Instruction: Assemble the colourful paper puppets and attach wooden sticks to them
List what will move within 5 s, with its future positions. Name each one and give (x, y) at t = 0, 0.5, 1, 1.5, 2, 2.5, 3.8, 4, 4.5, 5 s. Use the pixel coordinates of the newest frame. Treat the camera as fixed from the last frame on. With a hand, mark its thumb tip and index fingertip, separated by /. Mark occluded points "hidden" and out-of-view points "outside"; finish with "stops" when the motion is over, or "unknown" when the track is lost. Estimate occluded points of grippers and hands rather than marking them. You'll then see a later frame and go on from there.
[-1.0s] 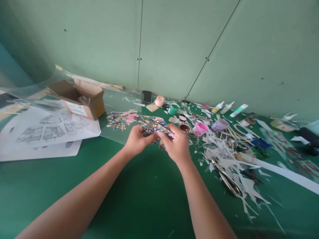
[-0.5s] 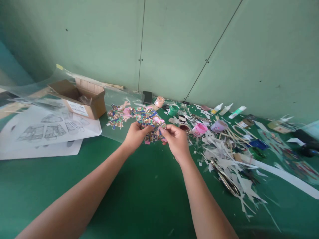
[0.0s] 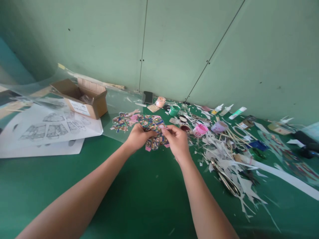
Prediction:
colourful paper puppet: (143, 123) (148, 121) (152, 125) (156, 127) (158, 126) (154, 132) (162, 131) (163, 129) (160, 128) (155, 132)
left hand: (160, 133)/(157, 131) (156, 132)/(151, 133) (157, 136)/(152, 138) (155, 126)/(152, 128) (153, 124)/(151, 128) (153, 124)/(149, 128) (156, 128)/(150, 129) (154, 124)/(151, 126) (147, 116)/(145, 119) (157, 129)/(152, 127)
right hand: (162, 128)/(160, 129) (160, 130)/(161, 132) (157, 132)/(162, 129) (163, 130)/(163, 120) (165, 129)/(164, 119) (152, 138)/(153, 131) (169, 125)/(170, 130) (171, 125)/(171, 129) (166, 128)/(166, 133) (159, 130)/(161, 135)

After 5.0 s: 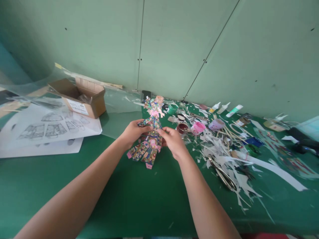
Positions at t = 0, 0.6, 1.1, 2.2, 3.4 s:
colourful paper puppet: (154, 130) (157, 132) (152, 139) (148, 142) (148, 141)
white paper sheet with printed drawings: (50, 125) (50, 125) (50, 125) hidden (66, 131)
left hand: (155, 127)/(151, 126) (151, 126)/(147, 124) (144, 127)/(146, 123) unknown
right hand: (157, 129)/(159, 134) (164, 126)/(164, 128) (162, 130)/(160, 131) (154, 138)/(154, 141) (155, 135)/(156, 138)

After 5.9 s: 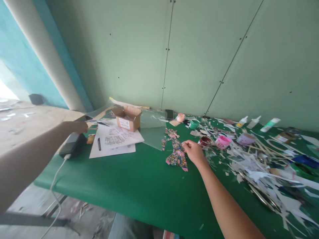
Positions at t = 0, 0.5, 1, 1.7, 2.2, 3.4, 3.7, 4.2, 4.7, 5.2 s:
thin wooden stick: hidden hidden hidden (172, 141) (185, 135) (180, 140) (181, 143) (176, 137) (184, 139) (183, 140)
thin wooden stick: hidden hidden hidden (170, 143) (177, 151) (178, 145) (176, 145) (172, 145) stops
printed plastic stick wrapper: hidden hidden hidden hidden hidden (199, 150) (197, 152) (205, 147) (205, 150) (200, 149)
right hand: (183, 143)/(182, 147) (183, 145)/(182, 148) (182, 146)/(181, 149) (188, 136)/(184, 137) (195, 135)/(192, 140) (196, 136)/(198, 144) (195, 139)/(197, 147) (204, 135)/(204, 141) stops

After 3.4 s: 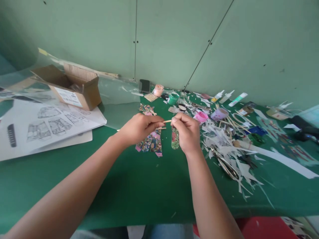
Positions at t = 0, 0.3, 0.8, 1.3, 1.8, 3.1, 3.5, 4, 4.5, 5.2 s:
thin wooden stick: (152, 124) (152, 130) (147, 120) (156, 124) (155, 126) (160, 152) (152, 149) (167, 189) (174, 218) outside
printed plastic stick wrapper: (175, 137) (173, 142) (183, 132) (183, 137) (178, 138) (198, 174) (214, 203) outside hidden hidden
left hand: (162, 124)/(163, 127) (163, 129)/(160, 140) (164, 120)/(168, 120) (172, 123)/(167, 133) (171, 126)/(166, 135) (186, 165)/(183, 162) (178, 157)/(174, 156) (212, 220)/(204, 203) outside outside
right hand: (173, 118)/(175, 129) (171, 124)/(173, 134) (183, 116)/(182, 124) (182, 116)/(181, 126) (182, 118)/(182, 129) (197, 166)/(211, 186) (278, 215)/(268, 220) (237, 236)/(223, 238) outside outside

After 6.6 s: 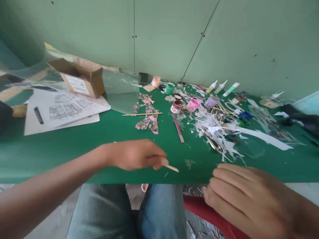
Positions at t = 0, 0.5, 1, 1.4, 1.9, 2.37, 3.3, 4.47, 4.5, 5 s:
thin wooden stick: (147, 157) (130, 110) (137, 112) (135, 110) (135, 114) (139, 125) (132, 153) (129, 162) stops
pink craft knife: (178, 129) (178, 129) (178, 129) (178, 129) (178, 129) (176, 125) (164, 154) (161, 170) stops
left hand: (166, 162)/(152, 170) (139, 109)/(137, 111) (147, 111)/(145, 112) (145, 108)/(145, 110) (147, 109)/(146, 111) (153, 118)/(150, 117) (149, 145)/(149, 148) (146, 155)/(146, 159) stops
right hand: (215, 197)/(213, 202) (202, 152)/(215, 163) (200, 127)/(208, 134) (195, 107)/(193, 110) (199, 131)/(197, 133) (178, 127)/(179, 127) (165, 156)/(161, 147) (163, 175)/(158, 161) stops

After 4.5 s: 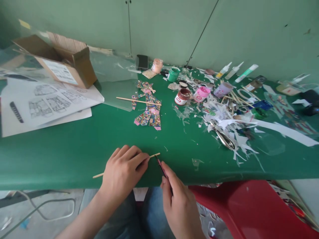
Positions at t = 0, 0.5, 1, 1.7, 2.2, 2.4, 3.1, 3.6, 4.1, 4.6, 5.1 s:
pink craft knife: (165, 174) (163, 172) (158, 165) hidden hidden hidden hidden hidden hidden hidden hidden
right hand: (167, 179)/(161, 163) (166, 180)/(159, 162) (165, 183)/(157, 158) (167, 188)/(157, 162) (166, 182)/(156, 157) (165, 182)/(156, 158) (167, 183)/(156, 157) (165, 180)/(155, 154) stops

